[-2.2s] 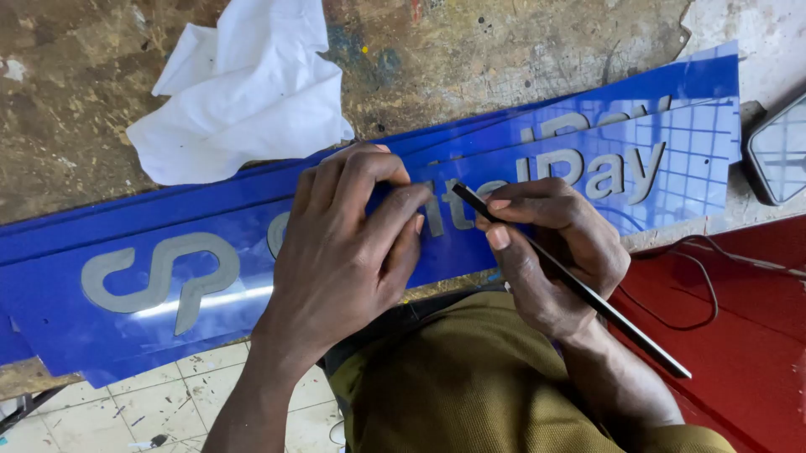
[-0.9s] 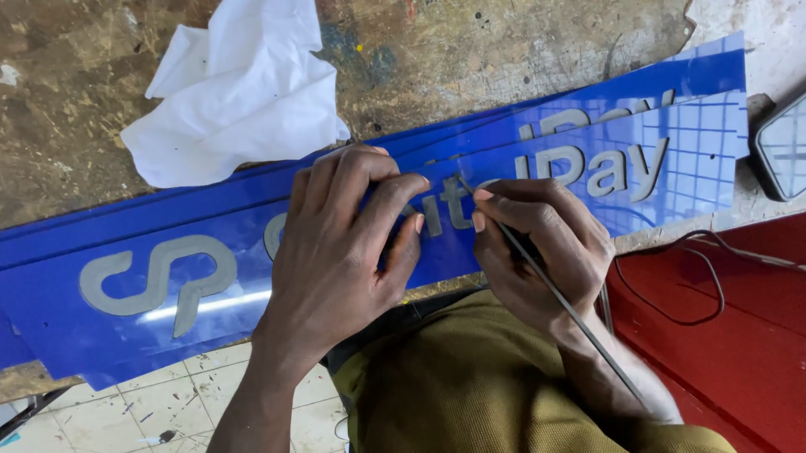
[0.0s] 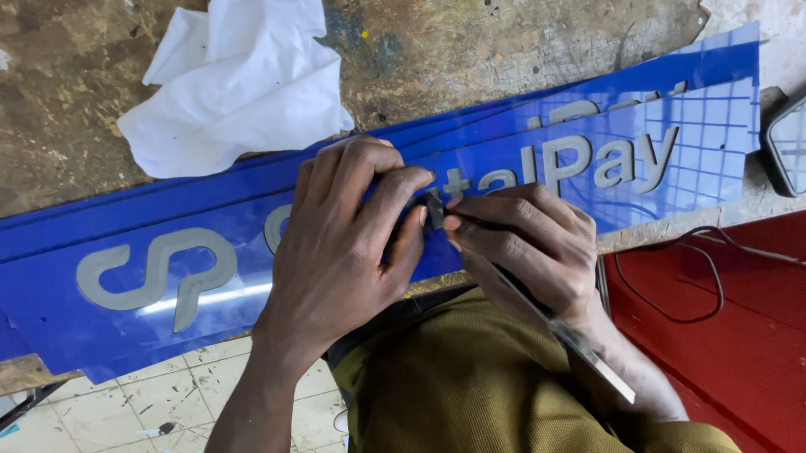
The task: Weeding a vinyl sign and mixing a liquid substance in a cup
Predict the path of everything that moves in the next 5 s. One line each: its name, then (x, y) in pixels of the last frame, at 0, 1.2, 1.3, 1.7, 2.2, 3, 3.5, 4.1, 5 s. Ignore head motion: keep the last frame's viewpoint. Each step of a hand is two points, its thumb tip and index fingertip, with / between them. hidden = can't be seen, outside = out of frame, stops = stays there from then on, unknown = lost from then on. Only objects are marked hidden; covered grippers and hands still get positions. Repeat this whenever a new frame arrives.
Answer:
long thin black metal blade: (535, 302) (520, 301) (531, 298) (523, 299) (601, 239) (619, 213) (680, 220) (670, 247) (688, 230)
left hand: (418, 204)/(423, 183) (415, 203)/(423, 182) (417, 204)/(421, 182) (414, 205)/(424, 183) (414, 207)/(422, 182) (418, 209)/(418, 162) (401, 216)/(426, 213) (410, 219)/(458, 176) (415, 175)/(420, 175)
right hand: (453, 232)/(447, 232) (458, 236)/(443, 228) (462, 241)/(446, 226) (470, 233)/(451, 219) (457, 224)/(454, 204) (430, 200)/(434, 195) (532, 189)/(538, 174) (513, 195)/(505, 175) (549, 193)/(539, 169)

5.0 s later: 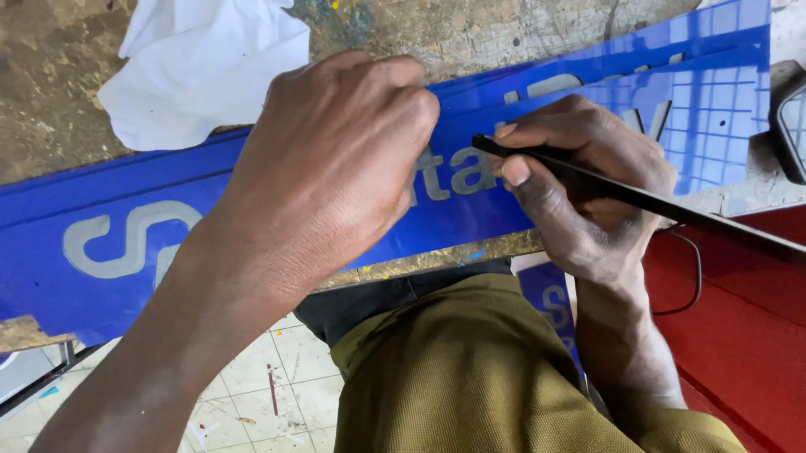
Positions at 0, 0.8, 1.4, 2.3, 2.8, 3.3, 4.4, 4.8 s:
long thin black metal blade: (655, 204) (662, 200) (656, 203) (661, 202) (631, 200) (593, 226) (590, 215) (602, 211)
left hand: (389, 149)/(391, 148) (390, 149)/(389, 146) (405, 149)/(406, 141) (413, 123)/(370, 160) (390, 167)/(389, 158) (419, 206)/(403, 161) (408, 197)/(408, 163) (402, 196)/(406, 171)
right hand: (508, 163)/(505, 140) (513, 158)/(511, 139) (511, 158)/(513, 138) (513, 152)/(525, 128) (484, 155)/(486, 133) (430, 167)/(431, 154) (441, 167)/(449, 159) (447, 157)/(454, 146)

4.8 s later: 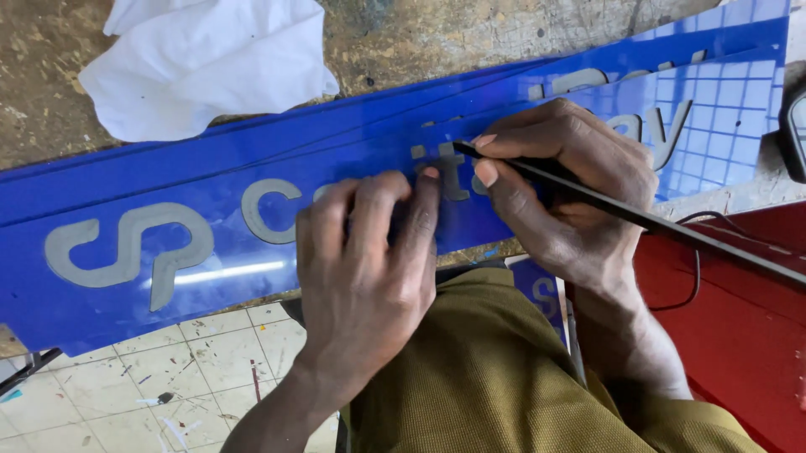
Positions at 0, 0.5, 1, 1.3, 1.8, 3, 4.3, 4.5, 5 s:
long thin black metal blade: (642, 219) (653, 219) (654, 221) (662, 215) (640, 221) (616, 234) (603, 271) (603, 260) (598, 268)
left hand: (427, 200)/(431, 173) (441, 210)/(442, 165) (438, 215)/(437, 163) (418, 210)/(396, 220) (432, 218)/(418, 186) (431, 215)/(405, 184) (432, 209)/(412, 187) stops
right hand: (478, 160)/(483, 148) (486, 160)/(491, 148) (487, 158)/(492, 149) (494, 156)/(495, 146) (463, 174)/(466, 166) (454, 179)/(453, 176) (463, 172)/(459, 195) (461, 177)/(460, 199) (456, 170)/(458, 191)

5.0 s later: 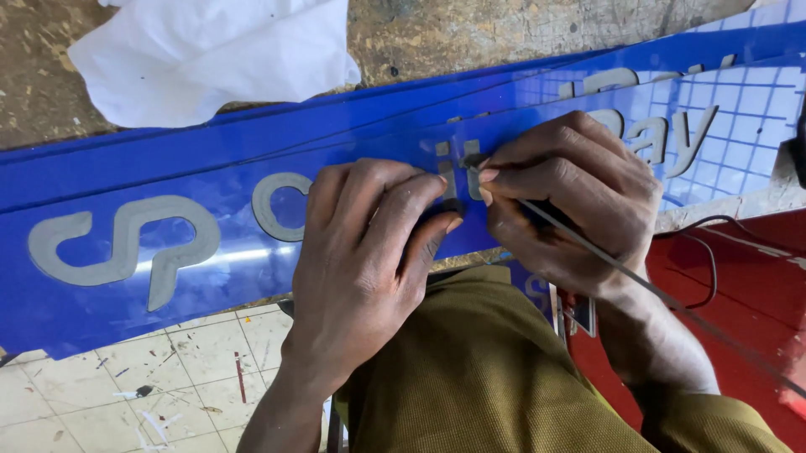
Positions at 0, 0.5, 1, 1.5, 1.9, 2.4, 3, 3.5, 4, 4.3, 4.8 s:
long thin black metal blade: (636, 277) (638, 263) (653, 274) (664, 261) (714, 220) (767, 197) (767, 198) (771, 199) (770, 193) stops
left hand: (455, 208)/(440, 191) (457, 206)/(441, 190) (459, 210)/(443, 192) (461, 213)/(452, 175) (433, 152)/(470, 136) (449, 143)/(470, 155) (470, 147)/(475, 161) (449, 157)/(462, 166) (469, 141)/(470, 173) (460, 154)/(485, 164) (406, 119)/(435, 142)
right hand: (486, 171)/(487, 193) (488, 182)/(491, 198) (490, 184)/(496, 200) (489, 179)/(498, 181) (536, 165)/(558, 135) (617, 132)/(640, 104) (626, 133)/(654, 97) (629, 135)/(660, 98) (636, 134)/(669, 97) (634, 136)/(664, 103) (624, 133)/(658, 97)

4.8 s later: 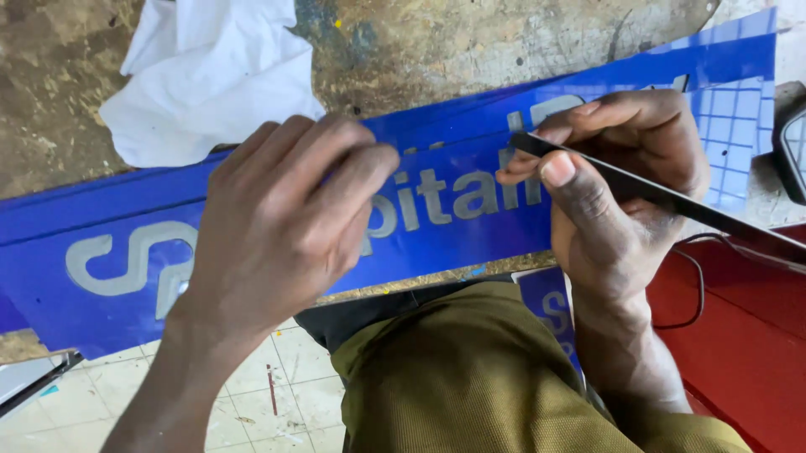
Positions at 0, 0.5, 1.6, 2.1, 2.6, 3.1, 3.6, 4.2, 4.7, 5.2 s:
long thin black metal blade: (686, 206) (650, 208) (665, 226) (664, 227) (667, 227) (667, 228) (672, 228) (672, 228) (661, 213) (675, 286)
left hand: (353, 150)/(378, 170) (407, 192)/(415, 111) (395, 170)/(405, 190) (418, 168)/(423, 185) (427, 190)/(439, 163) (393, 178)/(425, 179) (405, 170)/(426, 179) (411, 161)/(431, 172) (454, 161)/(453, 164) (433, 156)/(429, 174)
right hand: (549, 156)/(585, 120) (509, 174)/(537, 147) (491, 169)/(504, 146) (493, 168)/(506, 149) (495, 168)/(507, 145) (493, 166)/(511, 146) (500, 171)/(513, 148) (503, 171)/(519, 149) (525, 161)/(549, 133) (514, 188)/(535, 168)

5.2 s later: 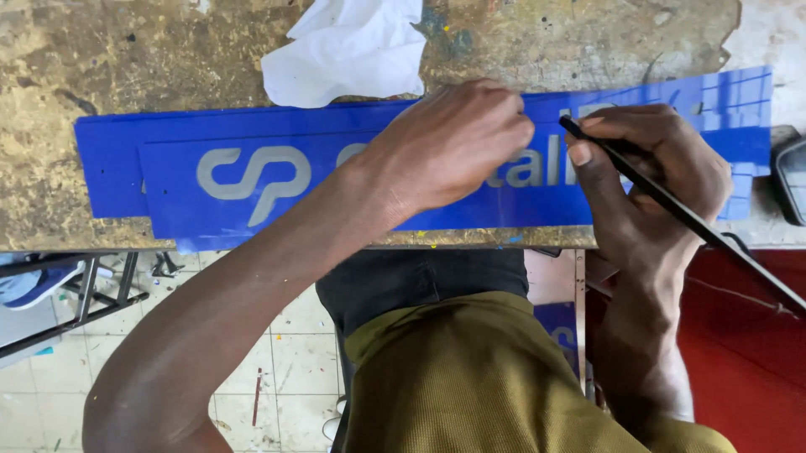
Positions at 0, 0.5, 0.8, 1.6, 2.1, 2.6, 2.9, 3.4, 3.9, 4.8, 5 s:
long thin black metal blade: (690, 219) (689, 244) (655, 231) (674, 214) (686, 215) (688, 217) (691, 216) (691, 212) (677, 213) (676, 213) (681, 217)
left hand: (498, 138)/(493, 151) (433, 117)/(459, 110) (477, 179)/(475, 159) (488, 158)/(490, 159) (484, 159)/(491, 145) (484, 156)/(485, 126) (482, 156)/(482, 127) (476, 122)/(496, 126) (486, 184)/(480, 183) (496, 171)/(489, 194) (512, 175)/(502, 190)
right hand: (574, 139)/(590, 130) (587, 155)/(597, 148) (543, 160)/(551, 148) (553, 160)/(558, 144) (560, 167)/(567, 149) (562, 170)/(567, 154) (565, 171)/(571, 153) (563, 166)/(566, 150) (553, 162)/(563, 149) stops

